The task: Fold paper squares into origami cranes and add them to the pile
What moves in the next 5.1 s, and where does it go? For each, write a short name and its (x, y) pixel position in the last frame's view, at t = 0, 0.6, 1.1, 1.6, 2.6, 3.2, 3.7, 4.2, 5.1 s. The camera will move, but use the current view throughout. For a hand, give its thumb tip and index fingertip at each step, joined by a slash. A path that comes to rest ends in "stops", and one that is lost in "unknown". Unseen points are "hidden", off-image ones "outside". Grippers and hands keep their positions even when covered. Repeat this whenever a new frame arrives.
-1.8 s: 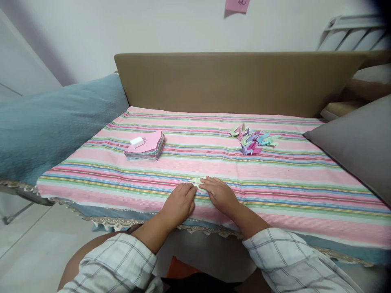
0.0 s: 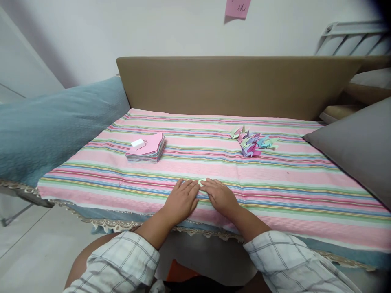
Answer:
light green folded origami paper: (200, 184) (202, 186) (200, 186) (203, 187) (205, 184) (212, 185) (205, 182) (207, 183) (210, 183)
left hand: (198, 199)/(202, 187) (197, 198)/(201, 187) (194, 199)/(195, 184) (198, 197)/(201, 186) (196, 187)/(196, 188) (209, 204)/(212, 188) (211, 217)/(214, 189) stops
right hand: (209, 193)/(198, 188) (210, 190)/(202, 176) (209, 190)/(202, 175) (209, 190)/(202, 176) (215, 191)/(212, 185) (220, 183)/(218, 183) (205, 201)/(205, 181) (208, 205)/(210, 183) (220, 190)/(214, 185)

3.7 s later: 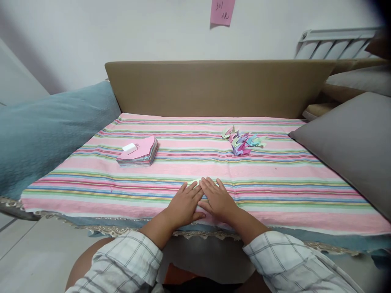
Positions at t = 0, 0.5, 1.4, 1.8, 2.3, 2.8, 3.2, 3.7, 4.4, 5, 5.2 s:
left hand: (205, 217)/(207, 189) (203, 216)/(207, 190) (202, 216)/(207, 189) (199, 193)/(200, 190) (199, 189)/(195, 191) (198, 187)/(195, 190) (199, 186)/(196, 189) (198, 187)/(195, 190) (198, 187)/(195, 188) (196, 188)/(203, 189) (196, 190)/(204, 190)
right hand: (198, 202)/(198, 182) (202, 206)/(204, 184) (213, 190)/(207, 185) (206, 191)/(203, 188) (207, 188)/(206, 190) (205, 188)/(207, 190) (204, 188)/(205, 189) (204, 186)/(207, 190) (209, 186)/(207, 186) (212, 187)/(206, 187) (215, 187)/(207, 188)

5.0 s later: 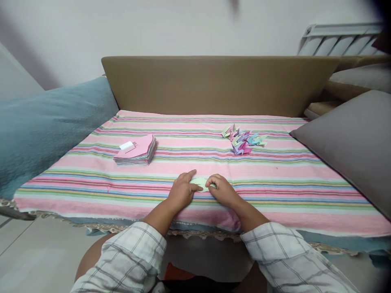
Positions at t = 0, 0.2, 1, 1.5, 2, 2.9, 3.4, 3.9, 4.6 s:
left hand: (195, 188)/(203, 189) (195, 190)/(203, 190) (195, 189)/(202, 189) (192, 191)/(198, 189) (189, 191)/(195, 190) (199, 197)/(204, 191) (209, 199)/(205, 192) (197, 198)/(206, 194) (200, 197)/(200, 193)
right hand: (212, 187)/(206, 187) (215, 187)/(207, 188) (213, 192)/(203, 190) (214, 192)/(203, 190) (213, 191)/(204, 191) (216, 189)/(208, 187) (219, 187)/(210, 182) (213, 191)/(208, 189) (206, 196)/(205, 193)

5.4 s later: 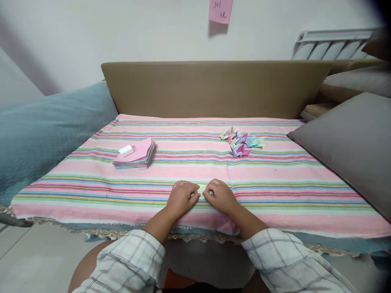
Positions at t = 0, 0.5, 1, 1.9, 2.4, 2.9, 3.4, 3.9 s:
left hand: (198, 195)/(198, 197) (195, 194)/(201, 196) (194, 198)/(203, 198) (198, 201)/(200, 197) (199, 191)/(198, 193) (199, 190)/(199, 193) (194, 188)/(199, 184) (204, 208)/(205, 190)
right hand: (205, 192)/(207, 195) (205, 192)/(201, 187) (206, 191)/(201, 187) (209, 197)/(201, 195) (203, 197)/(201, 191) (203, 192)/(203, 192) (207, 187)/(209, 187) (205, 184)/(209, 184)

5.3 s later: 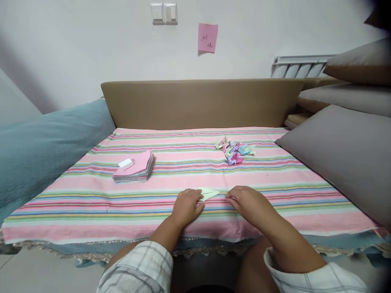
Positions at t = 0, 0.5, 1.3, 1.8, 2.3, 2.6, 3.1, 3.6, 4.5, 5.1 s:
left hand: (203, 206)/(204, 199) (200, 201)/(201, 202) (200, 196)/(197, 199) (200, 197)/(197, 200) (200, 197)/(198, 200) (199, 197)/(197, 200) (199, 197)/(197, 200) (196, 197)/(197, 195) (199, 202)/(203, 200) (203, 203)/(204, 196)
right hand: (224, 198)/(222, 201) (206, 199)/(206, 199) (207, 194)/(209, 199) (212, 191)/(209, 193) (216, 197)/(209, 198) (217, 198)/(207, 198) (216, 201)/(204, 198) (215, 201)/(204, 200) (218, 195)/(209, 191) (212, 202)/(205, 203)

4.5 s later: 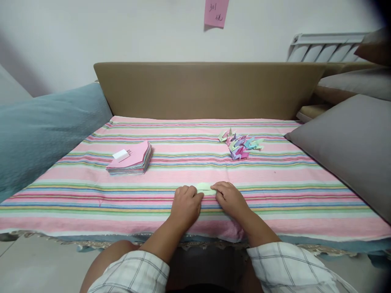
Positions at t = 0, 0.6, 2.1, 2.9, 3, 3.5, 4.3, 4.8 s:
left hand: (199, 199)/(203, 197) (203, 201)/(204, 193) (205, 206)/(203, 202) (203, 198)/(201, 202) (202, 198)/(201, 202) (202, 199)/(201, 202) (199, 200)/(207, 201) (201, 204)/(207, 202)
right hand: (219, 192)/(209, 188) (213, 200)/(205, 201) (212, 203)/(208, 200) (209, 196)/(210, 201) (209, 196)/(210, 201) (209, 198)/(211, 199) (212, 197)/(209, 193) (215, 198)/(209, 195)

